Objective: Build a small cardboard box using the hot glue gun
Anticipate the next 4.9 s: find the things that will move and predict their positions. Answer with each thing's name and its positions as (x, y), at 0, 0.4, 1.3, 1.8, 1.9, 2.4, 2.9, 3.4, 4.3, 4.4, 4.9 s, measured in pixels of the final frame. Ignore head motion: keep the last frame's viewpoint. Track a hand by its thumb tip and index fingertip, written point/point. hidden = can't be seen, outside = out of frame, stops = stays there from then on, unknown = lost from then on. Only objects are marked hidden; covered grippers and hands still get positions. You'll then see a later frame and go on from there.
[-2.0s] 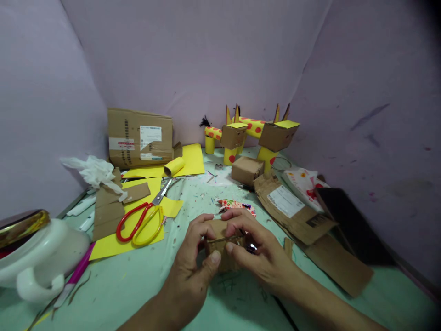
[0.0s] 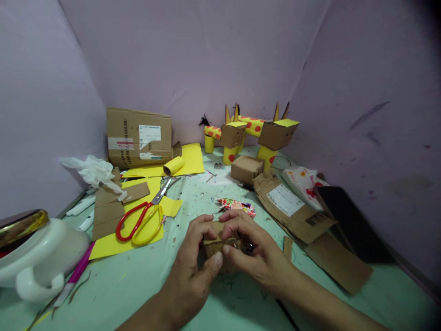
small cardboard box: (220, 246) (217, 240) (213, 238) (193, 221) (192, 221) (180, 212) (182, 217) (186, 226) (200, 229) (192, 222) (187, 217)
floral hot glue gun: (236, 205) (236, 205) (236, 205) (237, 211) (237, 212) (239, 192) (236, 213) (237, 209) (249, 194) (252, 195) (246, 220)
left hand: (220, 251)/(217, 243) (214, 247)/(210, 241) (214, 250)/(213, 222) (190, 229)/(192, 206) (189, 229)/(191, 205) (177, 224)/(178, 200) (180, 229)/(184, 203) (179, 239)/(191, 207) (205, 246)/(199, 214) (197, 241)/(191, 209) (194, 233)/(186, 204)
right hand: (225, 247)/(225, 243) (227, 251)/(228, 237) (218, 260)/(216, 219) (238, 224)/(247, 222) (240, 228)/(249, 229) (243, 214)/(249, 221) (236, 246)/(246, 243) (232, 232)/(229, 221) (235, 216)/(231, 207) (243, 217)/(239, 217) (247, 242)/(233, 225)

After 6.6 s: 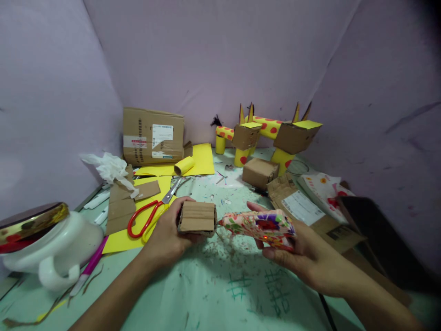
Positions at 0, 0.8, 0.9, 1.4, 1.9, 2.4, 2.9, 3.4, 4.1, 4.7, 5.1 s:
small cardboard box: (197, 219) (198, 222) (198, 221) (199, 223) (200, 224) (199, 223) (201, 219) (198, 217) (218, 236) (223, 255) (249, 232)
floral hot glue gun: (262, 227) (261, 221) (260, 220) (259, 218) (259, 216) (245, 211) stops
left hand: (202, 236)/(196, 205) (205, 238)/(198, 207) (205, 237)/(198, 206) (202, 238)/(199, 207) (206, 241)/(201, 210) (203, 241)/(198, 204) (211, 242)/(194, 201) (200, 225)/(196, 205) (226, 262)/(214, 213) (229, 314)/(210, 207) (204, 233)/(198, 202)
right hand: (259, 247)/(241, 216) (260, 243)/(257, 240) (260, 243)/(257, 239) (260, 240)/(262, 239) (259, 236)/(261, 233) (244, 223)/(245, 223) (261, 217)/(257, 213) (255, 231)/(237, 227) (235, 294)/(231, 212) (229, 294)/(223, 230) (252, 248)/(242, 209)

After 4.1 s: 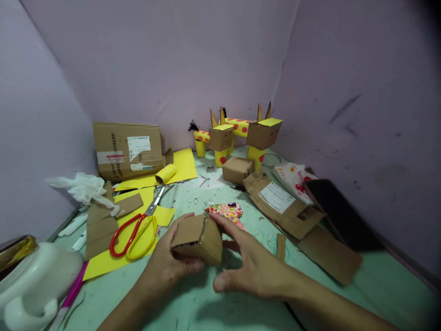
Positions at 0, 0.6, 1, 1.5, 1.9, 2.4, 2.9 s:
small cardboard box: (198, 239) (203, 256) (223, 229) (208, 252) (207, 255) (208, 243) (211, 250)
left hand: (205, 262)/(194, 217) (210, 310)/(191, 212) (186, 238)/(179, 210) (180, 229)/(177, 215) (192, 248)/(192, 248) (197, 260)/(201, 223) (204, 272)/(211, 233)
right hand: (212, 290)/(210, 213) (210, 291)/(201, 232) (224, 244)/(217, 209) (224, 270)/(202, 228) (222, 263)/(208, 228) (222, 233)/(210, 220) (217, 264)/(215, 232)

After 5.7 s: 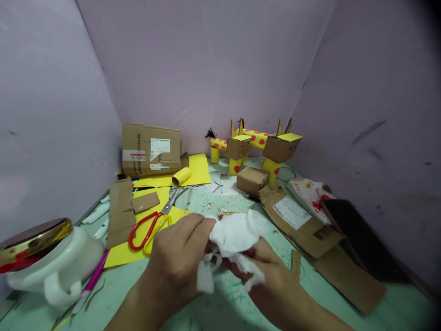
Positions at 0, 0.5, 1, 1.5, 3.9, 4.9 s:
small cardboard box: hidden (212, 228) hidden hidden (230, 239) (236, 247)
crumpled white tissue: (234, 239) (223, 241) (174, 209) (181, 213) hidden (136, 225)
left hand: (209, 246)/(222, 229) (215, 249)/(212, 275) (165, 205)/(161, 234) (178, 219)/(177, 236) (149, 206)/(149, 216) (225, 271)/(224, 223)

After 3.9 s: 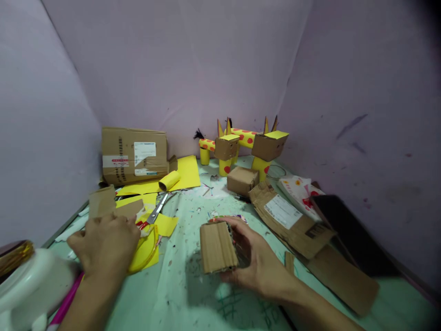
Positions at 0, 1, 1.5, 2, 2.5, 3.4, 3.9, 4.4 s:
small cardboard box: (218, 247) (224, 258) (230, 247) (225, 255) (217, 260) (201, 228) (206, 235) (221, 263)
small white tissue scrap: hidden (200, 269) (195, 245) (178, 236) (163, 228) hidden hidden hidden
left hand: (131, 217)/(132, 228) (213, 286)/(210, 231) (194, 260)/(191, 213) unknown
right hand: (219, 282)/(216, 223) (219, 299)/(217, 230) (226, 281)/(223, 225) (221, 286)/(219, 230) (222, 283)/(217, 229) (230, 249)/(224, 235) (251, 221)/(253, 237) (235, 314)/(214, 221)

